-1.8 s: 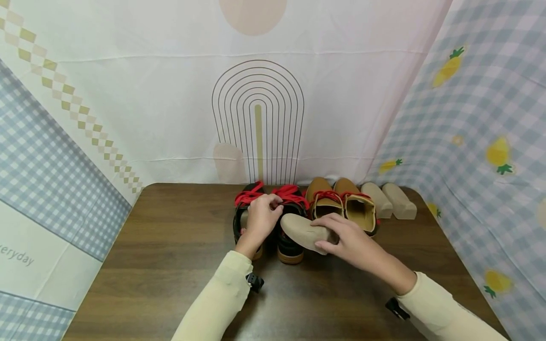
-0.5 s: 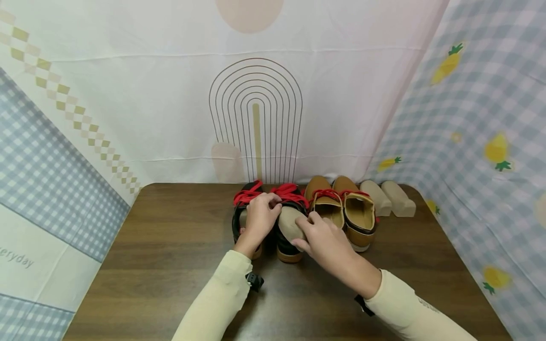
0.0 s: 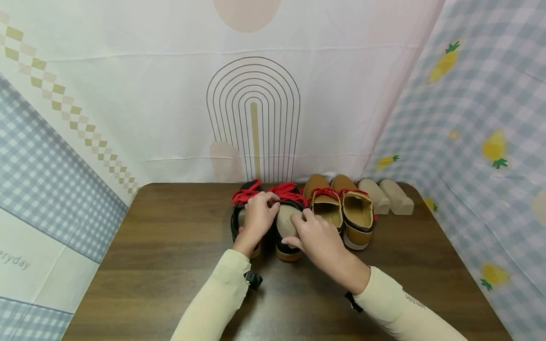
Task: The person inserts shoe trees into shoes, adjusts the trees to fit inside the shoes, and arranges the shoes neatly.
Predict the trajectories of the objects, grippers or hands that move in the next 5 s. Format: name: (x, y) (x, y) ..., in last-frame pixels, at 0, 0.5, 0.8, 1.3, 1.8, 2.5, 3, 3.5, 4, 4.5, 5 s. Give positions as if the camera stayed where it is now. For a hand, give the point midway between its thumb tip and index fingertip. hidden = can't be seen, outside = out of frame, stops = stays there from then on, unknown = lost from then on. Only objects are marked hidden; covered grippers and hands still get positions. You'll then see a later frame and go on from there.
right hand: (293, 233) (288, 229) (287, 227) (284, 219) (283, 218) (286, 216) (286, 212) stops

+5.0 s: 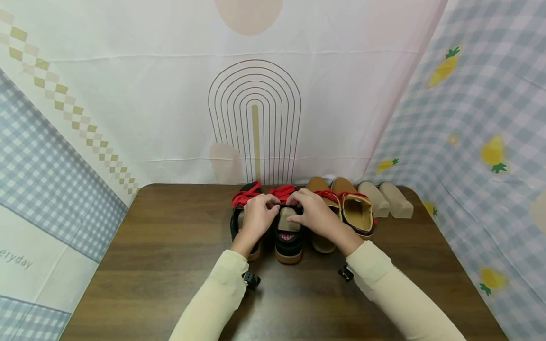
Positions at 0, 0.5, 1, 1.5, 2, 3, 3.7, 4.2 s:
left hand: (281, 204) (281, 204) (281, 204) (281, 204) (280, 204) (281, 203) (281, 205) (270, 201)

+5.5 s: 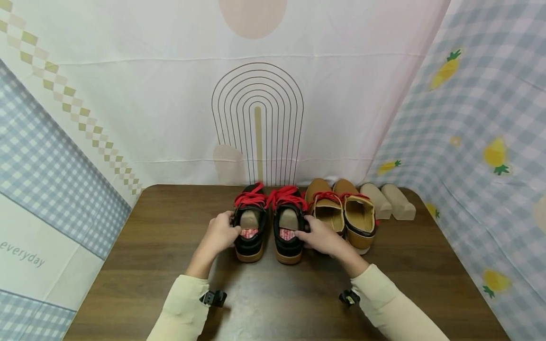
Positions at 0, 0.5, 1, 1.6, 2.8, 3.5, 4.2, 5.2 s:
black sneaker with red laces: (288, 224) (284, 224) (276, 223) hidden (255, 215) stops
black sneaker with red laces: (250, 224) (249, 223) (247, 223) (238, 219) (225, 214) stops
left hand: (240, 219) (238, 219) (236, 219) (227, 214) (214, 210) (210, 201) (237, 195) (286, 212)
right hand: (301, 225) (297, 223) (288, 222) unknown

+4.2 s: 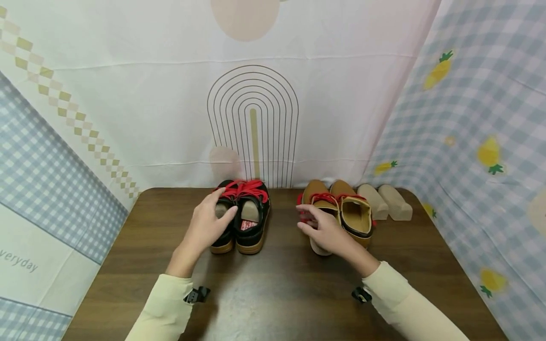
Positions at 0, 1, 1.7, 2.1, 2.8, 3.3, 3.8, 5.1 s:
tan shoe with red laces: (322, 215) (322, 215) (322, 215) (322, 218) (318, 221) (312, 224) (306, 227) (295, 230)
tan shoe with red laces: (355, 216) (355, 216) (353, 217) (354, 217) (348, 221) (343, 223) (337, 226) (327, 229)
left hand: (233, 197) (282, 214) (295, 221) (298, 221) (295, 215) (290, 210) (288, 210) (287, 216)
right hand: (297, 215) (343, 215) (341, 215) (340, 215) (335, 220) (330, 222) (323, 226) (313, 228)

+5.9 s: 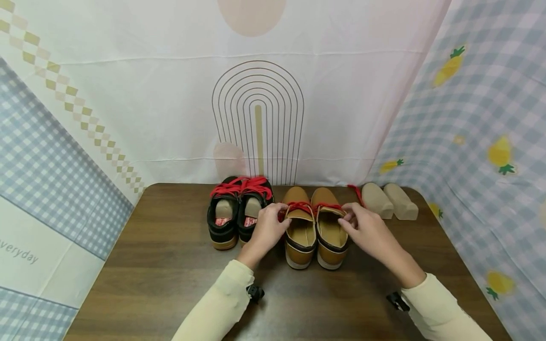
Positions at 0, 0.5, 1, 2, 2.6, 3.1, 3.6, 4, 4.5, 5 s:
right hand: (342, 215) (365, 202) (379, 199) (380, 201) (380, 202) (379, 203) (379, 203) (379, 203) (381, 204) (386, 204)

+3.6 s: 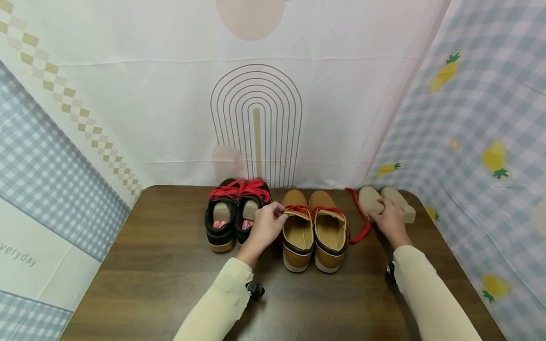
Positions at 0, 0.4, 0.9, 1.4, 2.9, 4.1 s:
beige foam shoe tree: (372, 204) (372, 203) (373, 204) (377, 204) (370, 209) (345, 215)
right hand: (376, 205) (376, 206) (378, 207) (383, 207) (377, 211) (353, 219)

